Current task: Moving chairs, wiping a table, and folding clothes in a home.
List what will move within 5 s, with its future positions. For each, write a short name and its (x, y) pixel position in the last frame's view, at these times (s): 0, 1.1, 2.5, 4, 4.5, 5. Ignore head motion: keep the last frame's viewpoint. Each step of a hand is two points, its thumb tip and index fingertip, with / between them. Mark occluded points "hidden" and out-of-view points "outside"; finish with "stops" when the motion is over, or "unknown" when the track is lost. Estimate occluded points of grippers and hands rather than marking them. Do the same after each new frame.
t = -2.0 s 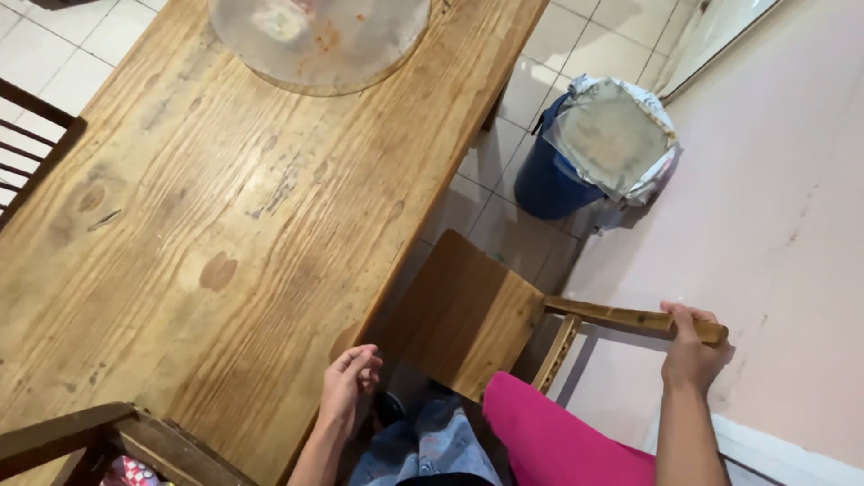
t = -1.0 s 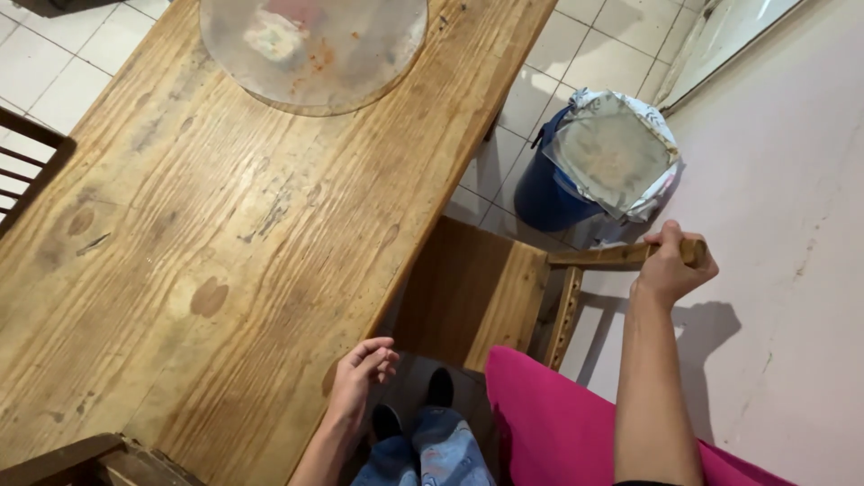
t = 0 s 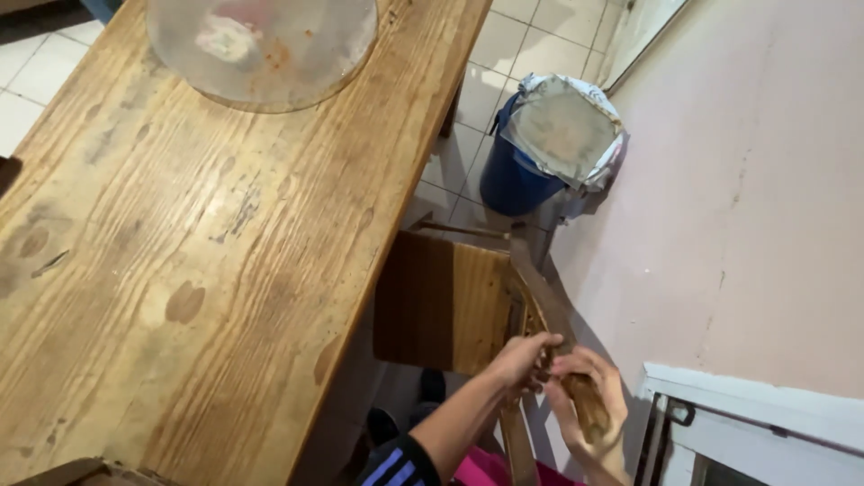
wooden chair: (486, 317) (483, 350) (477, 340) (506, 302) (512, 273) (518, 243)
left hand: (550, 327)/(554, 354) (490, 435)/(494, 433) (426, 303)/(414, 274) (432, 288)/(413, 277) (417, 274)/(403, 260) (400, 273)/(379, 254)
right hand: (557, 382)/(583, 349) (534, 415)/(541, 413) (506, 439)/(523, 443) (553, 381)/(547, 386) (577, 361)/(571, 371) (634, 302)/(620, 302)

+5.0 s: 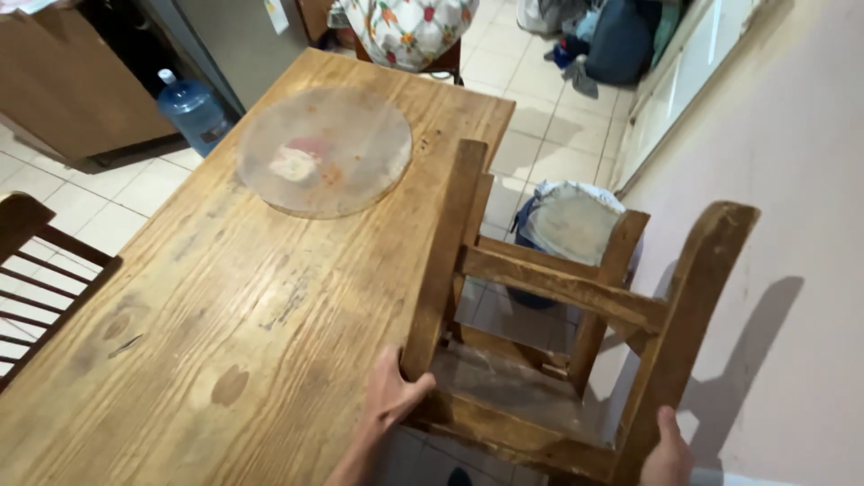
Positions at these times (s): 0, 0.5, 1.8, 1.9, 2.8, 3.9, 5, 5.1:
wooden chair: (540, 344) (536, 338) (415, 309) (407, 310) (336, 318) (329, 326) (324, 301) (318, 319)
left hand: (426, 372)/(407, 353) (414, 373)/(394, 349) (298, 365)/(278, 340) (291, 364)/(272, 340) (245, 373)/(217, 355) (287, 425)/(270, 411) (269, 392)/(279, 387) (255, 412)/(266, 404)
right hand: (669, 410)/(655, 410) (686, 374)/(673, 380) (552, 344)/(549, 336) (539, 347)/(540, 334) (392, 411)/(409, 388) (403, 444)/(411, 411) (421, 204)/(405, 214) (419, 225)/(397, 225)

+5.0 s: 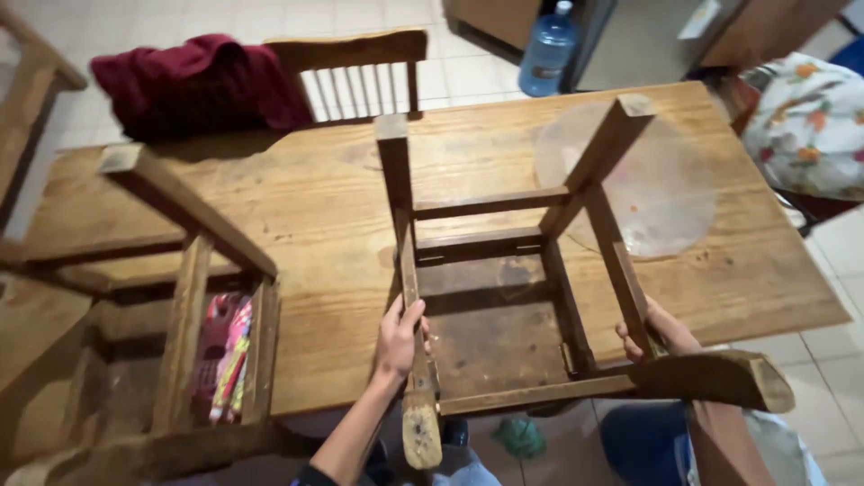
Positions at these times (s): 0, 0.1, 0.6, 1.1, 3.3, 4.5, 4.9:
wooden chair: (506, 290) (493, 297) (392, 316) (363, 313) (357, 306) stops
pink patterned cloth: (227, 354) (227, 354) (227, 354) (227, 354) outside (607, 330) (644, 384)
left hand: (420, 301)/(425, 303) (403, 303)/(410, 304) (279, 325)/(289, 330) (248, 325)/(264, 320) outside (528, 428)/(537, 366) outside/(658, 435)
right hand: (650, 307)/(626, 295) (629, 321)/(610, 298) (519, 335)/(508, 308) (490, 338)/(484, 312) (373, 396)/(366, 378) (668, 335)/(697, 308) (695, 396)/(722, 382)

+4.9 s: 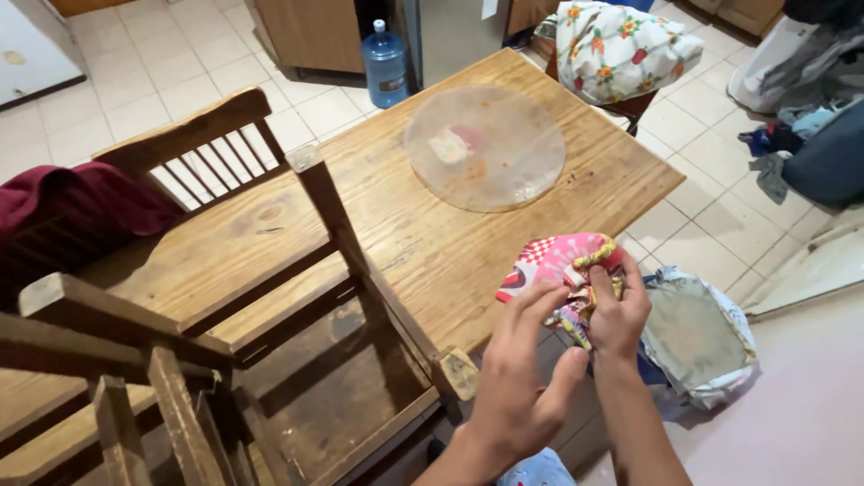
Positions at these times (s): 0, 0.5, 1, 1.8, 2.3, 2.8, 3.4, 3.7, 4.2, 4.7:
pink patterned cloth: (560, 277) (587, 252) (616, 258) (633, 267) (615, 318) (549, 345) (520, 365) (515, 362) (522, 373) (611, 344)
green rag: (520, 399) (520, 399) (520, 399) (520, 399) (520, 399) (520, 399) (522, 403) (514, 410) (527, 400) (614, 394)
left hand: (578, 354)/(561, 289) (585, 255)/(545, 222) (621, 245)/(599, 223) (635, 241)/(621, 245) (618, 304)/(598, 300) (555, 340)/(542, 331) (523, 359)/(513, 353) (519, 360)/(509, 353) (525, 366)/(516, 360) (613, 338)/(603, 328)
right hand: (597, 266)/(609, 247) (589, 254)/(592, 233) (616, 245)/(600, 236) (640, 277)/(640, 267) (630, 335)/(632, 315) (577, 378)/(584, 368) (532, 409)/(534, 398) (515, 415)/(515, 410) (530, 397)/(532, 397) (627, 383)/(628, 387)

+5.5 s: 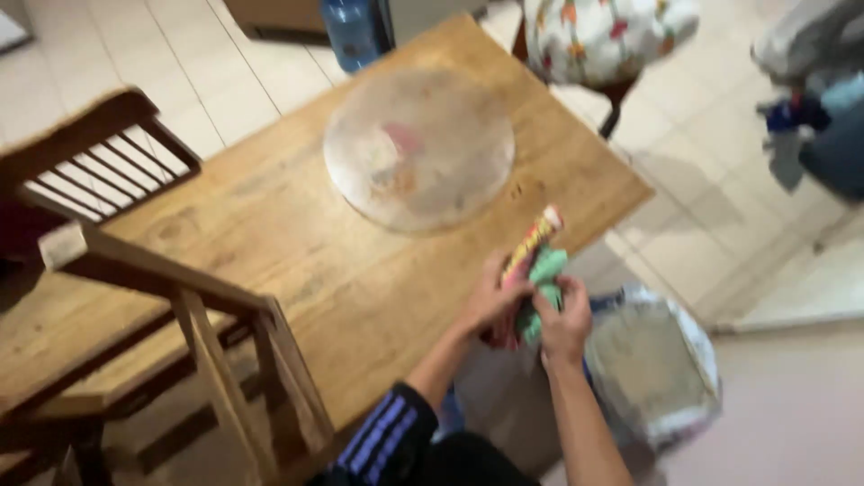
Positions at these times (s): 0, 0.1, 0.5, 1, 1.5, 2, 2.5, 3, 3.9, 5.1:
pink patterned cloth: (522, 277) (513, 269) (485, 247) (472, 222) (472, 214) (529, 154) (546, 88) (600, 20) outside outside
green rag: (544, 286) (538, 273) (556, 237) (624, 160) (731, 183) (736, 160) (707, 20) outside outside outside
left hand: (527, 288)/(516, 258) (518, 269)/(515, 245) (471, 236)/(476, 223) (452, 216)/(448, 203) (454, 207)/(450, 195) (510, 142)/(506, 131) (528, 85)/(512, 81) (588, 13)/(570, 9) outside outside
right hand: (537, 298)/(556, 285) (533, 278)/(555, 261) (578, 235)/(583, 214) (653, 153)/(646, 142) (777, 165)/(776, 152) (794, 145)/(787, 139) (729, 7)/outside outside outside outside

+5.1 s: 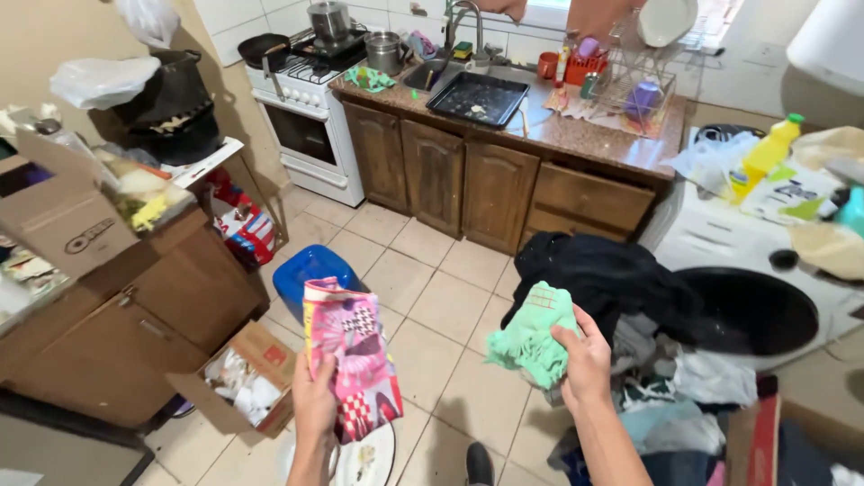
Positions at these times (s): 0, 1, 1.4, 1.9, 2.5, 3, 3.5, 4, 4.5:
pink patterned cloth: (351, 360) (361, 166) (360, 104) (345, 82) (371, 85) (369, 57) (373, 66) (343, 89) (310, 181)
green rag: (535, 335) (454, 125) (419, 74) (375, 47) (378, 40) (378, 40) (378, 40) (378, 40) hidden
left hand: (333, 356)/(331, 341) (346, 164)/(343, 162) (347, 97)/(346, 98) (333, 77)/(333, 80) (369, 86)/(361, 91) (364, 52)/(361, 58) (371, 64)/(369, 66) (339, 89)/(329, 90) (319, 183)/(306, 189)
right hand: (556, 327)/(564, 303) (463, 117)/(468, 111) (425, 67)/(428, 61) (376, 41)/(379, 33) (405, 69)/(407, 78) (399, 60)/(401, 67) (401, 69)/(401, 76) (339, 84)/(335, 89) (314, 160)/(291, 163)

